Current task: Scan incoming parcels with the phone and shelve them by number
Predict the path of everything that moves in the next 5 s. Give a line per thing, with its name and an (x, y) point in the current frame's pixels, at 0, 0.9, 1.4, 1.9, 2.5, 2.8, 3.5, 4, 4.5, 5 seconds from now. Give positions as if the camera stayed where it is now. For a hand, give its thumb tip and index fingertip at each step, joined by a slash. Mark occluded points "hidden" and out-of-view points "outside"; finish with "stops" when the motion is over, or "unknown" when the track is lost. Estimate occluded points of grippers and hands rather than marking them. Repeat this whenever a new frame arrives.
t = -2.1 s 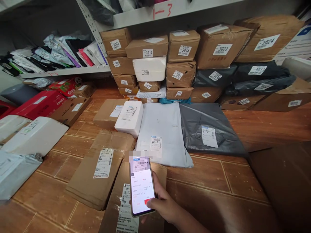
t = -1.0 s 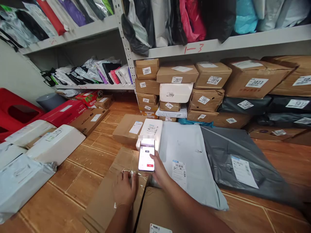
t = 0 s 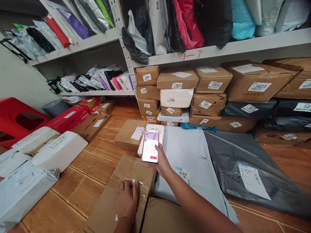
smartphone: (151, 147) (157, 176) (152, 199) (154, 196) (133, 144) (130, 138) (132, 136) (131, 144) (134, 171) (139, 181)
right hand: (153, 145)/(152, 140) (158, 194)/(159, 163) (156, 223)/(151, 185) (160, 211)/(151, 182) (133, 141)/(133, 140) (130, 136)/(131, 134) (131, 135)/(132, 133) (131, 150)/(132, 137) (135, 185)/(133, 159) (142, 198)/(136, 167)

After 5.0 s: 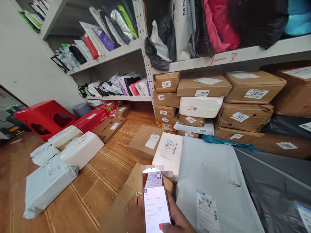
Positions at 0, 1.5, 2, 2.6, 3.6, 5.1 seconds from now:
smartphone: (156, 203) hidden (165, 187) (159, 187) (146, 144) (147, 145)

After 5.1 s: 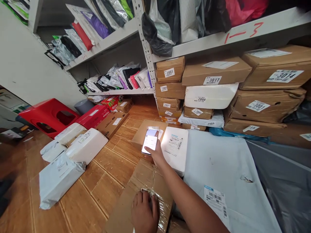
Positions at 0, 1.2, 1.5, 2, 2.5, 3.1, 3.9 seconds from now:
smartphone: (150, 140) (154, 159) (174, 181) outside outside (188, 217) (167, 183)
left hand: (150, 195)/(150, 198) (151, 194)/(150, 200) (150, 193)/(149, 197) (148, 190)/(146, 192) (149, 191)/(147, 194) (148, 193)/(147, 197) (146, 199)/(147, 197)
right hand: (144, 146)/(151, 138) (154, 173)/(154, 150) (184, 203)/(170, 165) outside/(233, 213) outside/(222, 211) (188, 226)/(181, 193) (166, 191)/(166, 167)

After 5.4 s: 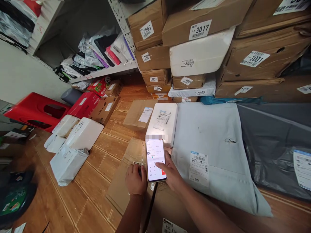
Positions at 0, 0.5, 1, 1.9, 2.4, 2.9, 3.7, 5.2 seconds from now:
right hand: (154, 162)/(155, 152) (160, 160)/(158, 149) (159, 166)/(156, 149) (155, 174)/(154, 148) (153, 174)/(151, 149) (154, 172)/(157, 149) (154, 172)/(152, 148) (153, 173)/(150, 148)

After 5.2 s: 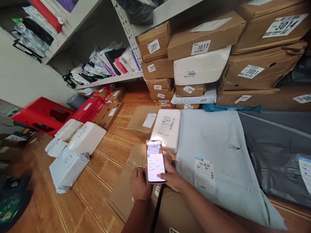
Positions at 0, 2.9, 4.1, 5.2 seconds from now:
smartphone: (155, 162) hidden outside outside

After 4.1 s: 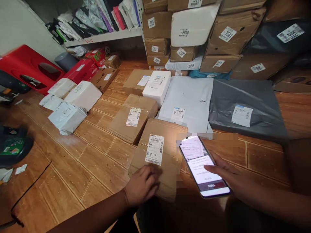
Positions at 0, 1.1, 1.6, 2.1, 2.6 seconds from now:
left hand: (156, 185)/(158, 178) (144, 175)/(154, 157) (144, 172)/(153, 157) stops
right hand: (199, 163)/(193, 151) (201, 165)/(193, 153) (201, 158)/(193, 152) (203, 170)/(195, 153) (207, 183)/(194, 152)

